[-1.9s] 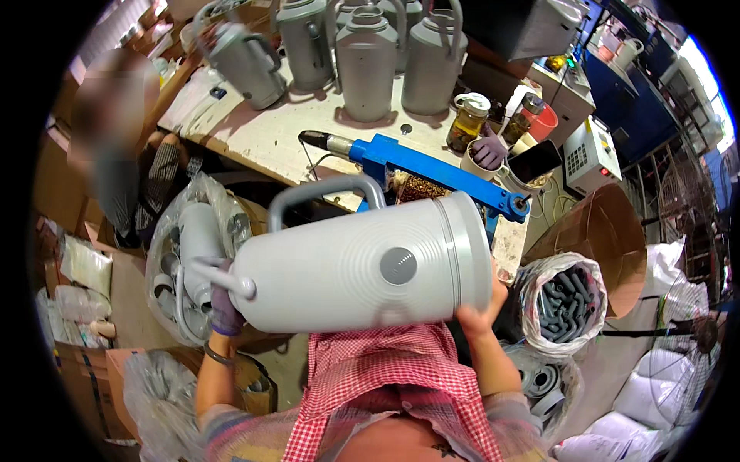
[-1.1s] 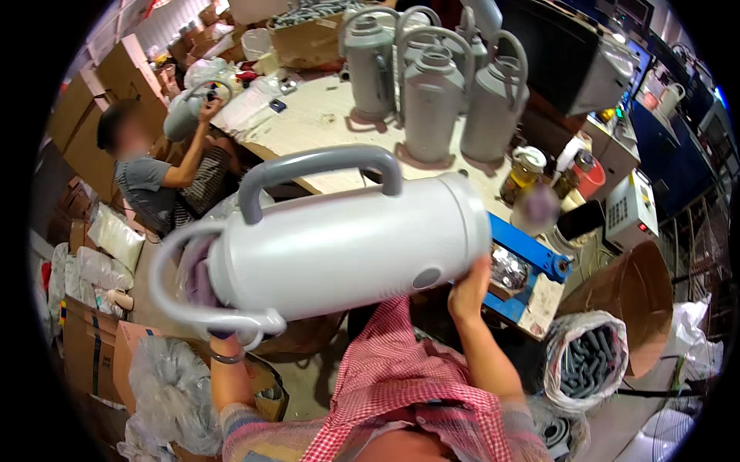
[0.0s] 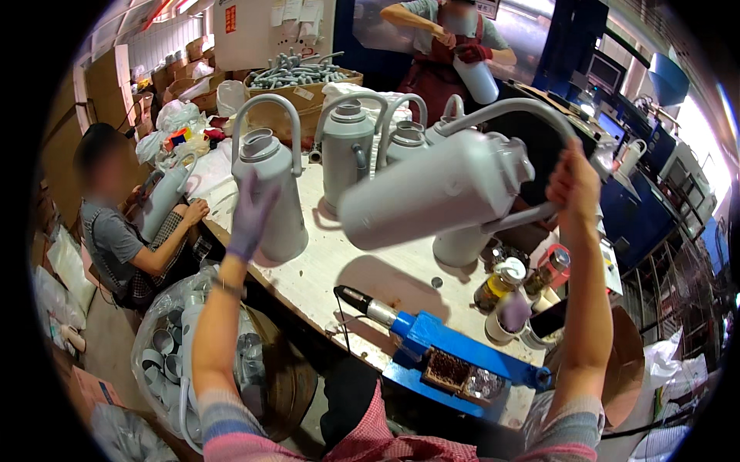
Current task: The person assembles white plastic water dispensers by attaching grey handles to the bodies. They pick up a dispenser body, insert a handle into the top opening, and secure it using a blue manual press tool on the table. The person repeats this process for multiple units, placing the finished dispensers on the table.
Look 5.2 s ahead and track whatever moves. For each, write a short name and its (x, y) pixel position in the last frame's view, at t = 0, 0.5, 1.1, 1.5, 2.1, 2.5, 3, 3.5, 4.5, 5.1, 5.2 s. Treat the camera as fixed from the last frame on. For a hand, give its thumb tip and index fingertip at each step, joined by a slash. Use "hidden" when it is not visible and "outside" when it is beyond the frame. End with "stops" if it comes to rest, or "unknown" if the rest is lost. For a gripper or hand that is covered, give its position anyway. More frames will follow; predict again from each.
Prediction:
grey plastic jug body with loop handle: (434, 191) (493, 419) (588, 430) (591, 414) (600, 407) (604, 405) (577, 413) (588, 404) (571, 423) (570, 413) (569, 411)
left hand: (270, 186)/(256, 168) (401, 407)/(417, 391) (451, 361)/(446, 355) (450, 363)/(446, 354) (440, 379)/(436, 376) (502, 381)/(504, 373) (550, 371)/(547, 367) (546, 375)/(548, 358) (511, 365)/(515, 357) (487, 379)/(501, 368) (487, 378)/(502, 369)
right hand: (577, 139)/(567, 164) (605, 437)/(615, 384) outside outside/(602, 460) outside/(602, 453) outside/(584, 451) outside/(588, 457) (588, 460)/(589, 452) outside outside outside

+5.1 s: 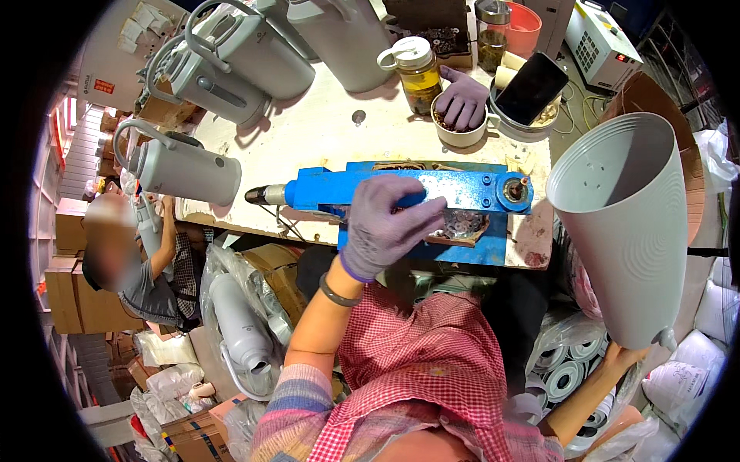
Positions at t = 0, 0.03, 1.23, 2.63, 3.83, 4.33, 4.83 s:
grey plastic jug body with loop handle: (624, 231) (624, 229) (600, 239) (480, 190) hidden hidden (601, 241)
left hand: (431, 219)/(435, 198) (432, 217)/(439, 200) (495, 205)/(482, 151) (337, 245)/(345, 206) (509, 183)/(512, 165) (515, 188)/(518, 170) (503, 263)/(511, 199)
right hand: (648, 328)/(651, 316) (648, 327)/(651, 315) (683, 302)/(683, 268) (623, 204)/(607, 179) unknown

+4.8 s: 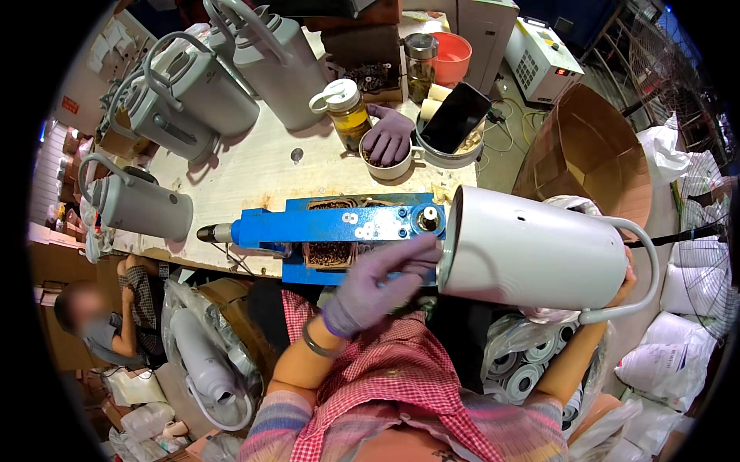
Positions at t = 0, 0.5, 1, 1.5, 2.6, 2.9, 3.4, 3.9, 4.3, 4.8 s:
grey plastic jug body with loop handle: (534, 251) (436, 228) (369, 226) (363, 236) (357, 217) (353, 213) (358, 216) (367, 226) (357, 226) (348, 226)
dark grey plastic handle: hidden hidden hidden hidden (598, 286) (609, 319) (601, 300) (611, 290) (433, 101) (343, 159)
left hand: (420, 286)/(424, 228) (342, 250)/(351, 267) (265, 256)/(277, 257) (261, 261)/(266, 252) (255, 243)/(263, 231) (254, 241)/(260, 227) (266, 241)/(269, 235) (287, 243)/(290, 235) (292, 241)/(296, 233) (296, 246)/(298, 239)
right hand: (631, 265)/(619, 242) (571, 234)/(558, 212) (496, 228)/(486, 201) (529, 238)/(527, 219) (586, 291)/(594, 288) (588, 328)/(605, 316) (599, 314)/(608, 298) (616, 300)/(620, 283) (490, 132)/(459, 152) (364, 164)/(382, 176)

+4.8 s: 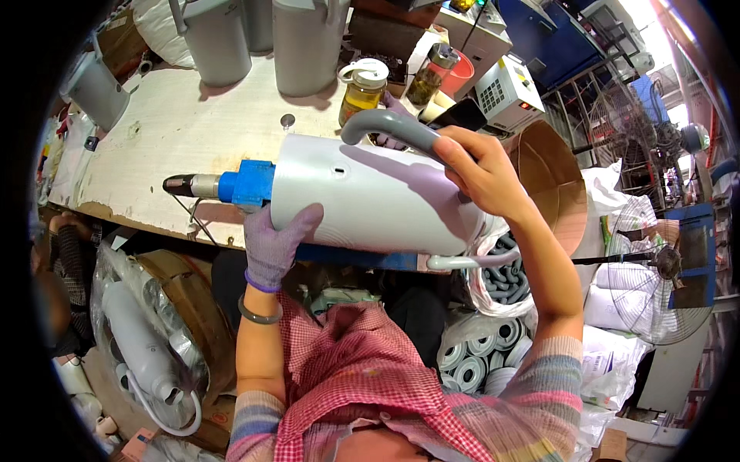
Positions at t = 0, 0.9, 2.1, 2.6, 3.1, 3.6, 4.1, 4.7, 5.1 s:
grey plastic jug body with loop handle: (376, 196) (374, 198) (497, 237) (488, 238) (486, 230) (494, 245) (494, 244) (506, 232) (481, 210)
dark grey plastic handle: (407, 131) (404, 140) (548, 223) (539, 225) (535, 220) (544, 237) (542, 236) (547, 212) (497, 175)
left hand: (317, 208)/(307, 202) (318, 213)/(307, 195) (335, 232)/(332, 221) (452, 201)/(448, 191) (455, 208)/(455, 193) (353, 212)/(360, 196) (446, 203)/(459, 189) (448, 200)/(458, 173) (417, 206)/(415, 201)
right hand: (438, 141)/(433, 156) (421, 177)/(417, 147) (544, 232)/(547, 224) (535, 237)/(539, 228) (533, 233)/(537, 228) (543, 249)/(545, 243) (539, 248)/(544, 242) (553, 218)/(554, 222) (505, 185)/(515, 186)

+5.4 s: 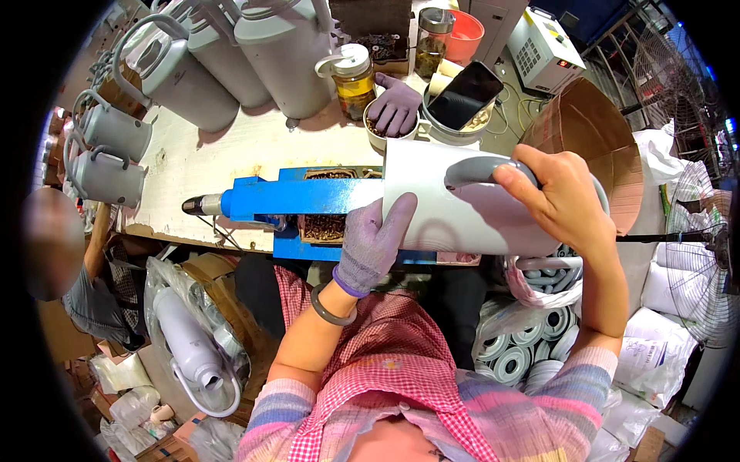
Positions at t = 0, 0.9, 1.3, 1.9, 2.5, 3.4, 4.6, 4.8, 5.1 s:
grey plastic jug body with loop handle: (474, 202) (474, 204) (478, 203) (495, 188) (505, 364) (307, 276) (320, 341) (285, 312) (252, 322)
dark grey plastic handle: (491, 170) (500, 183) (504, 189) (519, 140) (568, 292) (243, 180) (262, 281) (201, 241) (159, 261)
round grey plastic base cap: hidden hidden hidden hidden hidden (559, 395) (430, 292) (428, 230) (375, 244)
left hand: (411, 199)/(415, 201) (421, 213)/(416, 206) (424, 213)/(425, 221) (445, 175)/(439, 204) (435, 351)/(451, 327) (216, 313)/(202, 293) (225, 352)/(236, 338) (186, 372)/(183, 346) (169, 375)/(153, 356)
right hand: (500, 174)/(522, 177) (495, 185)/(524, 183) (495, 193)/(522, 185) (517, 143)/(530, 143) (526, 298)/(528, 273) (566, 417)/(592, 410) (379, 428)/(378, 405) (380, 371)/(392, 312) (370, 374)/(342, 303)

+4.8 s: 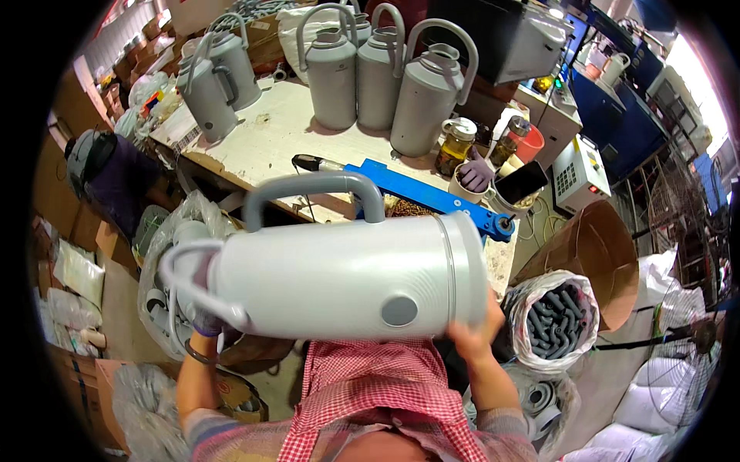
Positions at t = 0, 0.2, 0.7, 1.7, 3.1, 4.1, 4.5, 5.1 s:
grey plastic jug body with loop handle: (341, 280) (307, 274) (175, 216) (221, 116) stops
grey plastic jug body with loop handle: (425, 102) (425, 102) (425, 102) (411, 72) hidden hidden hidden (537, 313)
dark grey plastic handle: (312, 184) (266, 175) (190, 156) (247, 85) stops
round grey plastic base cap: (465, 273) (422, 268) (287, 222) (243, 152) stops
left hand: (217, 277)/(229, 256) (189, 272)/(182, 248) (62, 221)/(53, 179) (237, 122)/(247, 116) (427, 227)/(429, 220) (483, 220)/(488, 189) (433, 212)/(436, 200) (504, 223)/(507, 211)
right hand: (439, 321)/(457, 282) (438, 313)/(423, 265) (299, 218)/(296, 219) (573, 32)/(555, 39) unknown

